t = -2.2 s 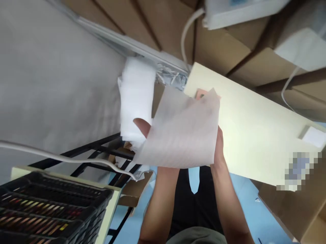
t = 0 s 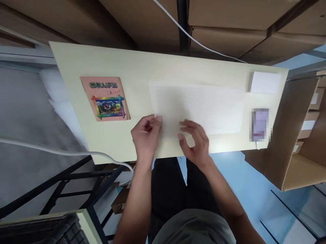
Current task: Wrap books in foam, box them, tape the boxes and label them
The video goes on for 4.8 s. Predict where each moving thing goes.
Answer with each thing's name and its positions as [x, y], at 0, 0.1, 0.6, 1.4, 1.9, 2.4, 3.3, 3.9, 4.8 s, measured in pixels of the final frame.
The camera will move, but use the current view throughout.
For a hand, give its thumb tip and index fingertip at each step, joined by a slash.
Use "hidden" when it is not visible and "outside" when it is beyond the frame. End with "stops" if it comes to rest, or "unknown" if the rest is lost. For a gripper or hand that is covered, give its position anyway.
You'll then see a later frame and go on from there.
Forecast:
pink book with colorful cover picture: [105, 99] [105, 99] [105, 99] [108, 102] [131, 109] [166, 114] [167, 115] [166, 114] [171, 114]
left hand: [160, 117]/[159, 118] [155, 118]/[155, 118] [140, 122]/[141, 124] [88, 111]/[93, 114] [111, 122]/[116, 127] [153, 122]/[153, 122] [156, 124]/[155, 121] [155, 120]/[148, 117] [166, 118]/[158, 113]
right hand: [179, 135]/[176, 127] [180, 128]/[182, 113] [167, 121]/[175, 102] [124, 113]/[123, 100] [147, 120]/[149, 104] [176, 119]/[177, 112] [179, 121]/[177, 113] stops

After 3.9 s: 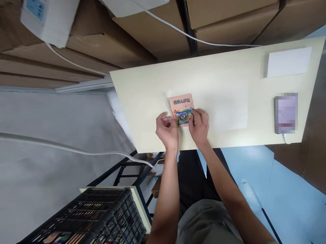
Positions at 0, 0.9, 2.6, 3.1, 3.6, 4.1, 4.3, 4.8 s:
white foam sheet: [213, 106] [211, 106] [219, 105] [218, 109] [218, 109] [215, 107] [216, 106] [206, 100]
pink book with colorful cover picture: [182, 110] [185, 109] [201, 109] [209, 108] [209, 108] [205, 104] stops
left hand: [173, 116]/[168, 114] [181, 113]/[175, 109] [200, 70]/[195, 87] [217, 79]/[206, 86] [218, 88]/[208, 89] [217, 115]/[218, 109] [214, 116]/[218, 108] [209, 107]/[205, 117]
right hand: [192, 115]/[189, 111] [194, 115]/[190, 110] [203, 131]/[200, 129] [213, 125]/[213, 137] [209, 129]/[212, 139] [239, 115]/[238, 118] [241, 115]/[239, 116] [205, 120]/[202, 120]

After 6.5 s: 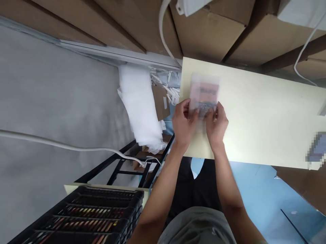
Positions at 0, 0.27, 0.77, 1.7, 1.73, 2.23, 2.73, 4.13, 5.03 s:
left hand: [197, 108]/[191, 101] [197, 107]/[192, 98] [187, 131]/[183, 119] outside outside outside outside outside outside/[303, 154]
right hand: [211, 109]/[211, 101] [211, 106]/[212, 99] [218, 105]/[219, 91] outside outside outside outside outside outside

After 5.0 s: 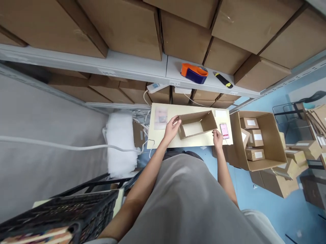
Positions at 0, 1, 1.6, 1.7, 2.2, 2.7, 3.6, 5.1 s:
brown cardboard box with white labels: [198, 124] [202, 116] [201, 116] [201, 117] [201, 116] [198, 117] [197, 116] [195, 119]
left hand: [182, 120]/[179, 116] [180, 121]/[180, 118] [188, 121]/[187, 119] [188, 121]/[188, 120] [190, 112]/[182, 106] [184, 118]/[183, 118] [184, 114]/[184, 115] [182, 120]/[181, 119]
right hand: [214, 130]/[211, 131] [215, 118]/[215, 122] [207, 118]/[206, 120] [205, 122]/[204, 121] [206, 122]/[209, 116] [208, 121]/[208, 118] [209, 113]/[203, 118] [209, 117]/[201, 120]

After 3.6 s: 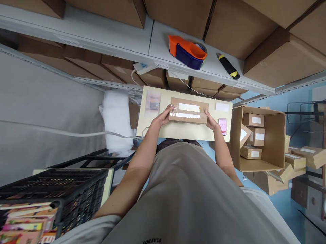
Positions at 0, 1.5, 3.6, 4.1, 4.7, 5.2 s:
brown cardboard box with white labels: [188, 111] [187, 115] [184, 115] [187, 118] [186, 120] [165, 133]
left hand: [175, 106]/[177, 106] [172, 113]/[173, 110] [171, 110]/[170, 110] [176, 114]/[173, 110] [176, 111]/[173, 104] [177, 73]/[181, 72]
right hand: [205, 109]/[199, 113] [205, 113]/[196, 114] [202, 112]/[194, 112] [202, 113]/[199, 111] [201, 112]/[205, 106] [191, 61]/[193, 48]

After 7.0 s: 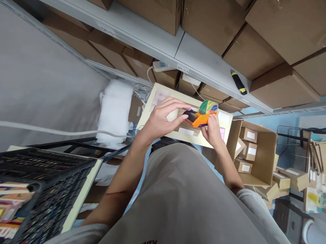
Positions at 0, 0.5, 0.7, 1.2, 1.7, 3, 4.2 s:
brown cardboard box with white labels: [188, 128] [188, 128] [188, 128] [188, 128] [188, 128] [188, 128] [202, 117]
orange and blue tape dispenser: [202, 115] [205, 118] [205, 119] [200, 121] [192, 125] [197, 119] [196, 120]
left hand: [190, 115]/[191, 110] [191, 119]/[196, 116] [192, 121]/[195, 118] [188, 123]/[190, 124] [181, 117]/[182, 118] [174, 113]/[173, 114] [181, 115]/[179, 114]
right hand: [201, 123]/[199, 120] [205, 126]/[201, 122] [205, 126]/[201, 123] [198, 130]/[197, 124] [193, 132]/[196, 130] [195, 120]/[199, 122] [194, 123]/[200, 124]

